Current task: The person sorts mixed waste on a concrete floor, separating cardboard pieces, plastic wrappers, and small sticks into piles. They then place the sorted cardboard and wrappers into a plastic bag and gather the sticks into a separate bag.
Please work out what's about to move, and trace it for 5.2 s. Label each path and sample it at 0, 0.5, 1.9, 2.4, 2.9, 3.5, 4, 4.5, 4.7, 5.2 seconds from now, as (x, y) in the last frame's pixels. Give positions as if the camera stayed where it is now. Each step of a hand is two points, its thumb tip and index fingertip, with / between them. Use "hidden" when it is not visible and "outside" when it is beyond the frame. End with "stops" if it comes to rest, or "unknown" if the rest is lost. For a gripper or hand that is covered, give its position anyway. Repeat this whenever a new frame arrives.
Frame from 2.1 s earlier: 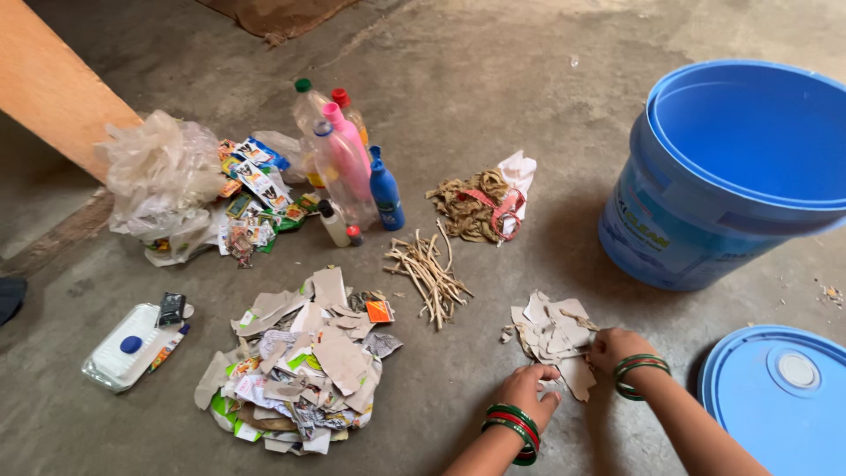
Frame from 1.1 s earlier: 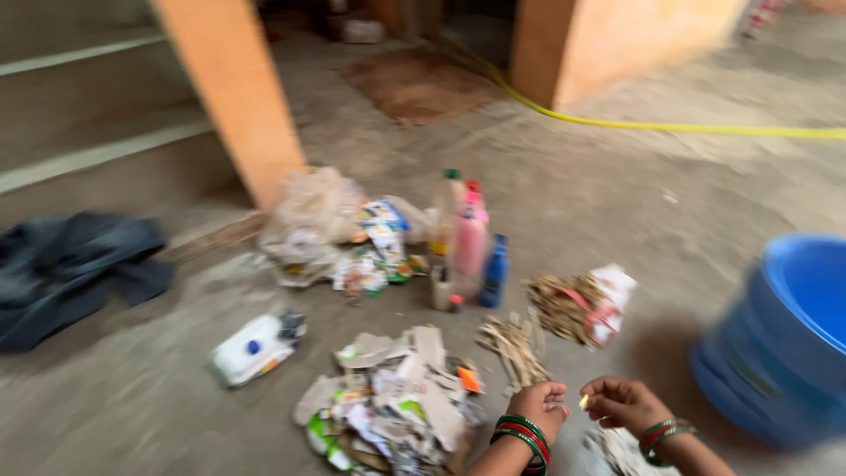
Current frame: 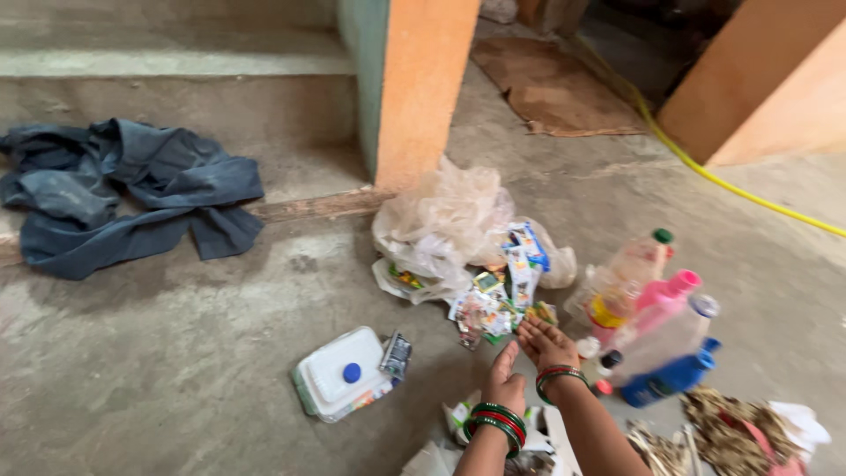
left hand: (519, 378)/(514, 342) outside outside outside outside outside outside outside outside outside
right hand: (532, 328)/(530, 318) outside/(696, 472) outside outside outside outside outside outside outside outside

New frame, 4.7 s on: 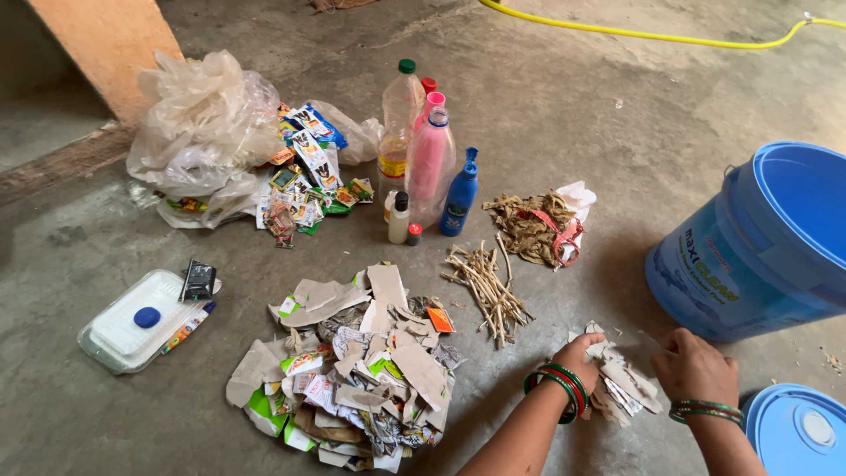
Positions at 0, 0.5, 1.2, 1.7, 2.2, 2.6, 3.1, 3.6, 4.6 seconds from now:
broad torn cardboard piece: hidden (624, 342) (532, 283) (419, 240) (378, 271) (381, 302) hidden hidden hidden
long torn cardboard strip: (632, 385) (632, 385) (632, 385) (632, 385) (632, 385) (632, 385) (632, 385) (632, 385) (610, 375)
left hand: (588, 369)/(603, 336) (575, 362)/(589, 327) (500, 274)/(494, 266) (396, 229)/(390, 226) (348, 255)/(335, 243) (370, 297)/(359, 264) (379, 329)/(381, 292) (394, 319)/(396, 281) (577, 402)/(594, 365)
right hand: (659, 356)/(668, 349) (647, 341)/(653, 328) (562, 283)/(558, 280) (451, 247)/(445, 242) (403, 260)/(395, 262) (411, 313)/(402, 304) (361, 411)/(379, 320) (378, 411)/(405, 319) (621, 389)/(628, 377)

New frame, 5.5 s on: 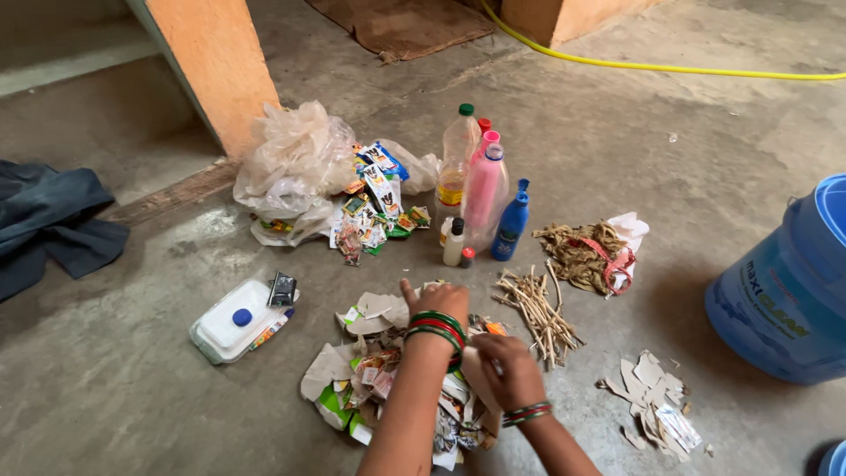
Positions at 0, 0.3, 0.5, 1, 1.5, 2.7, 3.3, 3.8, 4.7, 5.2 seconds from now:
long torn cardboard strip: (478, 376) (450, 362) (450, 362) (450, 362) (450, 362) (450, 362) (450, 362) (450, 362) hidden hidden
bunch of cardboard scraps: hidden hidden hidden hidden hidden (642, 375) (642, 375) (636, 359) (564, 351) hidden
left hand: (457, 314)/(458, 302) (515, 329)/(518, 310) (581, 389)/(584, 367) (604, 399)/(605, 367) (563, 353)/(570, 334) (477, 330)/(473, 318) (584, 401)/(586, 384) (586, 400)/(597, 364) (549, 340)/(553, 309) (490, 304)/(500, 279)
right hand: (480, 356)/(472, 341) (516, 375)/(515, 359) (590, 399)/(591, 381) (617, 419)/(614, 384) (577, 384)/(569, 352) (486, 418)/(484, 374) (596, 410)/(598, 384) (625, 371)/(646, 356) (561, 362)/(558, 346) (492, 384)/(484, 353)

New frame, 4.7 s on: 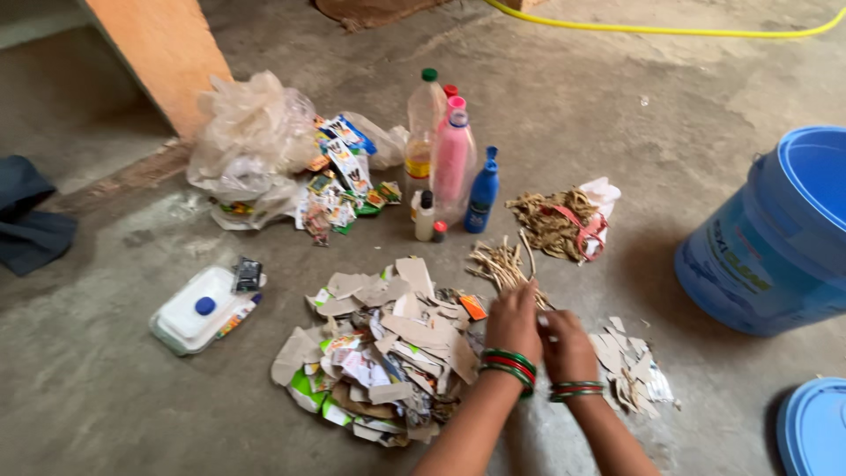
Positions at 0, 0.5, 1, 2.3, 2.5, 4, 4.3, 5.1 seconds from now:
small grey cardboard piece: (607, 353) (607, 353) (607, 353) (603, 335) (593, 337) hidden hidden hidden
left hand: (528, 311)/(532, 279) (468, 277)/(477, 250) (578, 395)/(586, 377) (572, 344)/(568, 327) (581, 343)/(578, 320) (573, 388)/(590, 360) (563, 383)/(579, 349) (406, 285)/(407, 258)
right hand: (541, 332)/(539, 316) (472, 356)/(464, 326) (610, 397)/(623, 363) (616, 352)/(611, 356) (607, 348)/(601, 352) (583, 378)/(591, 350) (596, 376)/(605, 356) (441, 351)/(427, 316)

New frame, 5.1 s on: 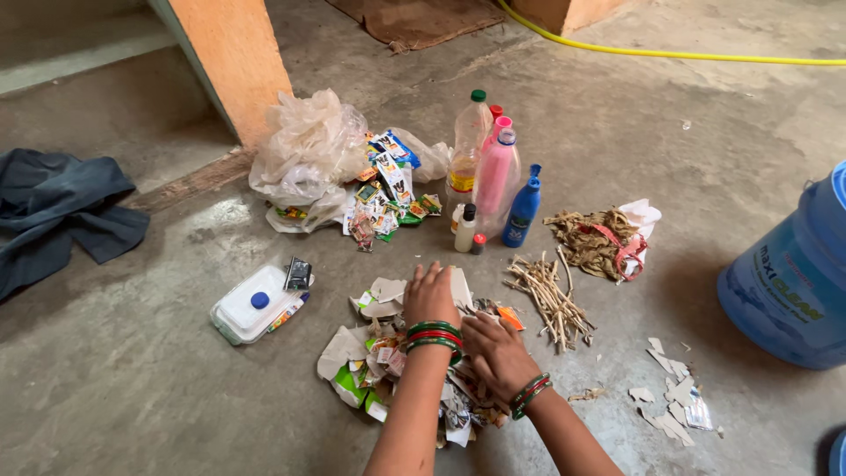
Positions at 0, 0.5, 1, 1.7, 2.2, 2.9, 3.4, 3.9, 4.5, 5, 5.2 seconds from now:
silver foil wrapper: (698, 411) (698, 411) (698, 411) (698, 411) (697, 398) (691, 404) (571, 324) (458, 250) (375, 198) stops
left hand: (446, 293)/(448, 267) (577, 343)/(579, 328) (595, 398)/(589, 361) (583, 380)/(573, 346) (614, 410)/(622, 371) (615, 423)/(629, 382) (602, 395)/(615, 364) (437, 280)/(427, 243) (406, 274)/(389, 238) (593, 397)/(602, 353) (590, 439)/(590, 387)
right hand: (479, 359)/(466, 323) (576, 383)/(576, 353) (596, 416)/(609, 370) (586, 360)/(588, 336) (687, 408)/(711, 399) (668, 413)/(696, 408) (676, 381)/(681, 389) (465, 261)/(467, 265) (430, 241)/(433, 226) (611, 365)/(612, 346) (621, 397)/(626, 373)

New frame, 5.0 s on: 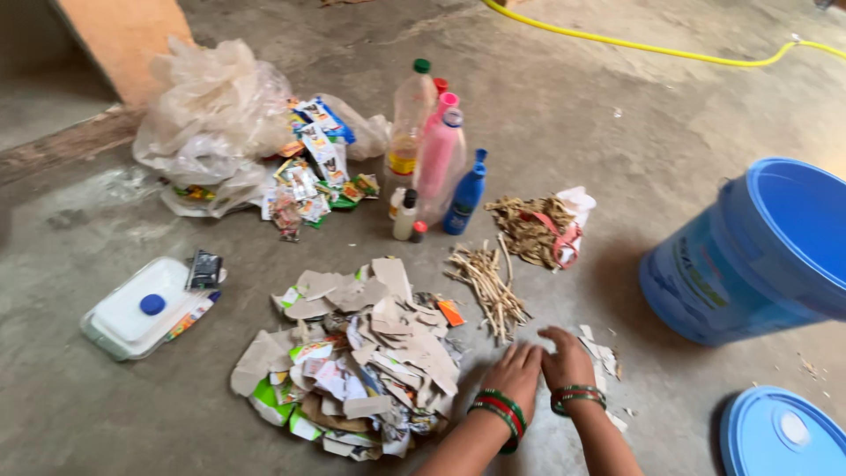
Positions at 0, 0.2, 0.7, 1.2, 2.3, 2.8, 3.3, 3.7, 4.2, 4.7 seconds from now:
short brown stick: hidden (561, 348) (547, 344) (529, 339) (541, 331) hidden hidden hidden hidden hidden
small rounded cardboard scrap: hidden hidden hidden (592, 377) (592, 377) (592, 377) (592, 377) (585, 377) (543, 335) hidden
left hand: (526, 386)/(535, 342) (520, 424)/(521, 373) (516, 350)/(519, 321) (336, 278)/(335, 245) (500, 368)/(509, 350) (502, 383)/(504, 340) (501, 379)/(507, 337) (531, 401)/(544, 369) (488, 340)/(491, 300) (383, 306)/(377, 270)
right hand: (541, 351)/(542, 332) (547, 379)/(552, 355) (563, 342)/(566, 338) (382, 295)/(382, 282) (518, 355)/(520, 332) (524, 346)/(534, 320) (529, 355)/(538, 325) (590, 386)/(593, 370) (542, 342)/(550, 330) (417, 310)/(410, 299)

